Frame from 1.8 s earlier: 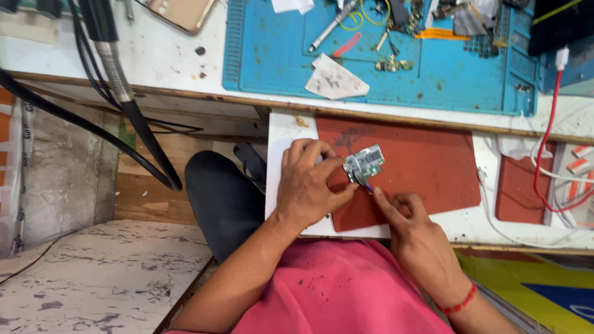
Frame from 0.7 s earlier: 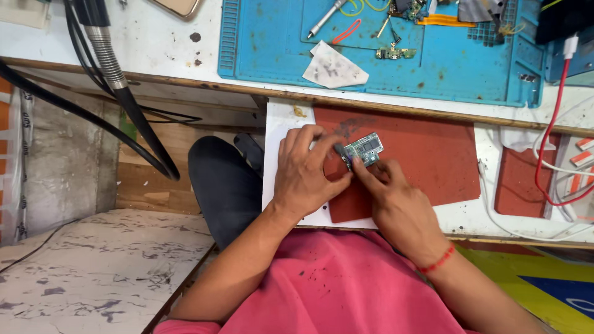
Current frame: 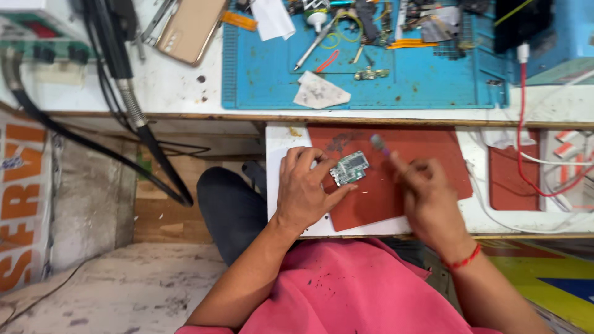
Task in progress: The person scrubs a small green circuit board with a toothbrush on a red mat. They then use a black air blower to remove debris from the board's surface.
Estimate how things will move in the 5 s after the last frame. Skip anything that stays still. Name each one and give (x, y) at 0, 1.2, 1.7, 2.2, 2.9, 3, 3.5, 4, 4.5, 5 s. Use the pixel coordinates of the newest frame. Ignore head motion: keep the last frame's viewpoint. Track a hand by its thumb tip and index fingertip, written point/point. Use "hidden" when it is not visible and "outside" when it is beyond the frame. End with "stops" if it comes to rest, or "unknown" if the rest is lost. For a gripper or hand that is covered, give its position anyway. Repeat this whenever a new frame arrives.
purple toothbrush: (388, 154) (357, 192) (359, 168) (373, 169) (363, 176) (368, 171) (363, 165) (361, 169) (367, 161) (373, 168)
left hand: (351, 189)/(335, 165) (342, 195)/(327, 169) (344, 192)/(327, 162) (345, 194)/(329, 164) (345, 187)/(329, 164) (346, 187)/(329, 168) (345, 182)/(335, 160) (342, 181)/(329, 158) (343, 183)/(330, 159) (345, 199)/(330, 171)
right hand: (411, 185)/(391, 154) (385, 219)/(361, 192) (385, 194)/(363, 167) (394, 199)/(375, 167) (394, 209)/(364, 177) (394, 202)/(368, 172) (393, 198)/(367, 165) (391, 195)/(364, 167) (392, 184)/(368, 159) (403, 197)/(379, 167)

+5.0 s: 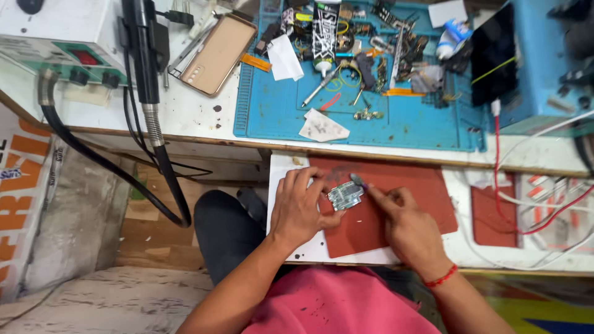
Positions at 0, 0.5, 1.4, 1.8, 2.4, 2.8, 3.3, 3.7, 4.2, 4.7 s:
small green circuit board: (345, 195) (345, 190) (346, 186) (344, 187) (345, 182) (345, 184) (346, 182) (345, 184) (344, 183) (347, 180)
purple toothbrush: (366, 186) (358, 189) (357, 188) (367, 177) (344, 194) (345, 198) (362, 182) (356, 192) (363, 174) (366, 175)
left hand: (338, 214)/(326, 187) (338, 212)/(325, 188) (339, 207)/(327, 184) (340, 207)/(329, 182) (338, 203)/(331, 174) (337, 202)/(327, 178) (340, 201)/(325, 177) (337, 204)/(323, 180) (338, 202)/(324, 178) (340, 202)/(328, 177)
right hand: (393, 215)/(372, 186) (383, 216)/(364, 189) (383, 211)/(360, 186) (390, 204)/(371, 178) (376, 220)/(349, 194) (373, 227)/(349, 198) (388, 206)/(367, 180) (383, 225)/(357, 193) (385, 200)/(367, 173) (389, 203)/(369, 173)

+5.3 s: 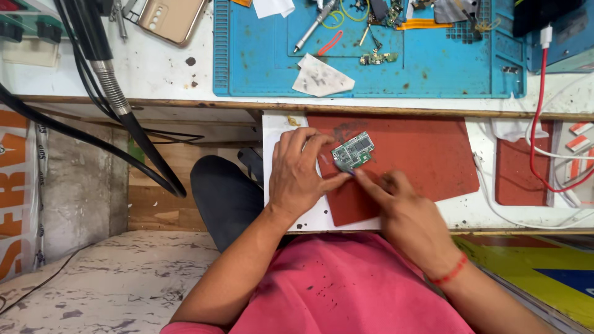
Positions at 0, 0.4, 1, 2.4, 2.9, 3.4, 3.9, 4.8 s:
small green circuit board: (353, 151) (354, 150) (353, 151) (358, 150) (356, 149) (356, 148) (353, 163) (353, 153)
purple toothbrush: (353, 173) (357, 169) (364, 151) (357, 163) (369, 151) (377, 150) (373, 154) (373, 148)
left hand: (346, 176)/(331, 140) (345, 174)/(331, 143) (343, 176)/(334, 149) (346, 173)/(332, 151) (346, 173)/(332, 153) (347, 169)/(330, 145) (345, 184)/(333, 154) (347, 175)/(334, 148)
right hand: (391, 206)/(358, 171) (388, 197)/(358, 166) (386, 180)/(366, 150) (387, 194)/(360, 162) (395, 177)/(372, 148) (405, 181)/(383, 147) (390, 182)/(372, 152) (394, 182)/(370, 151)

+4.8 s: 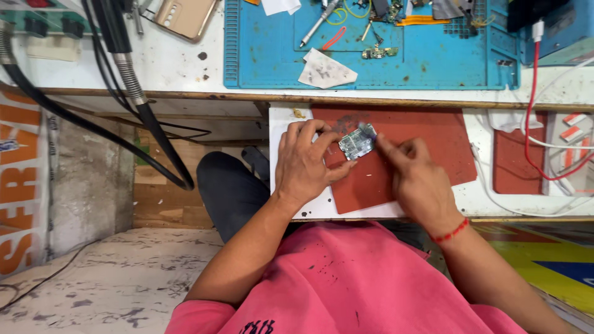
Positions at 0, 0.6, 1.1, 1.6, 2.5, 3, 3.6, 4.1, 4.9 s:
purple toothbrush: (376, 138) (363, 160) (367, 159) (359, 153) (362, 149) (378, 135) (380, 138) (338, 168) (345, 148)
left hand: (351, 164)/(339, 138) (350, 162)/(341, 136) (349, 163)/(338, 127) (349, 165)/(341, 136) (349, 156)/(336, 138) (349, 158)/(336, 138) (350, 161)/(337, 140) (336, 162)/(351, 175) (330, 170)/(337, 155)
right hand: (397, 171)/(374, 141) (400, 180)/(374, 152) (393, 183)/(368, 151) (392, 173)/(368, 143) (394, 176)/(371, 146) (405, 166)/(380, 136) (403, 167)/(382, 138) (361, 173)/(373, 134) (366, 158)/(370, 126)

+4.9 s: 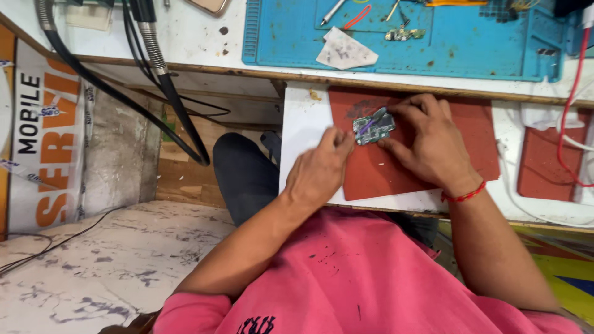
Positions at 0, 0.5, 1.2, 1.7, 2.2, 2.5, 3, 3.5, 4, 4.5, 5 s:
small green circuit board: (374, 127) (367, 126) (359, 108) (351, 148) (346, 144) (345, 142) (366, 134) (373, 136) (370, 132) stops
purple toothbrush: (359, 134) (348, 150) (322, 168) (332, 174) (326, 165) (317, 153) (330, 162) (339, 157) (350, 155) (349, 135) (325, 146)
left hand: (342, 156)/(350, 140) (335, 161)/(338, 152) (317, 183)/(316, 168) (316, 190)/(326, 173) (318, 182)/(320, 164) (310, 169)/(311, 152) (320, 181)/(324, 162) (322, 171)/(336, 152) (330, 161)/(342, 151) (322, 156)/(338, 137) (312, 160)/(326, 142)
right hand: (380, 145)/(388, 111) (387, 136)/(386, 111) (352, 132)/(372, 99) (382, 155)/(370, 134) (367, 149)/(369, 123) (361, 154)/(357, 128) (387, 143)/(385, 121) (393, 139)/(391, 116) (390, 138)/(384, 111) (390, 135)/(384, 114) (394, 129)/(388, 109)

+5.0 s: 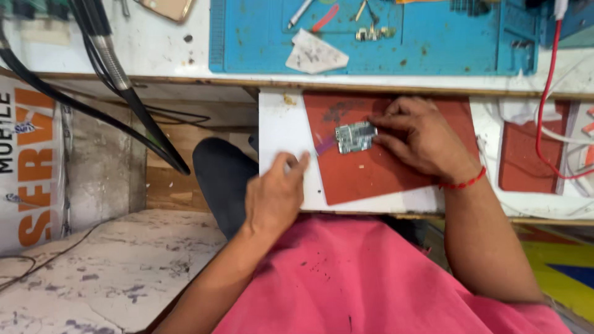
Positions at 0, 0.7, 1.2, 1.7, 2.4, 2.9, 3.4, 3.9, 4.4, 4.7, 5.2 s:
small green circuit board: (355, 136) (350, 136) (350, 134) (346, 138) (354, 142) (351, 139) (352, 141) (348, 148) (350, 133) (350, 133) (349, 138)
purple toothbrush: (314, 154) (332, 153) (334, 159) (332, 145) (336, 145) (333, 153) (329, 154) (316, 167) (318, 145) (327, 157) (307, 151)
left hand: (302, 168)/(315, 150) (317, 169)/(325, 151) (317, 179)/(326, 154) (316, 168)/(322, 148) (320, 161)/(330, 144) (316, 164)/(329, 146) (312, 166)/(323, 150) (307, 178)/(312, 163) (306, 166)/(313, 151) (309, 174)/(319, 156) (295, 173)/(305, 156)
right hand: (382, 135)/(376, 115) (371, 141)/(369, 118) (372, 139)/(369, 112) (368, 144)/(367, 119) (376, 143)/(377, 115) (373, 142)/(374, 113) (374, 145)/(372, 119) (373, 151)/(367, 122) (362, 149)/(362, 121) (370, 144)/(365, 120) (370, 145)/(367, 124)

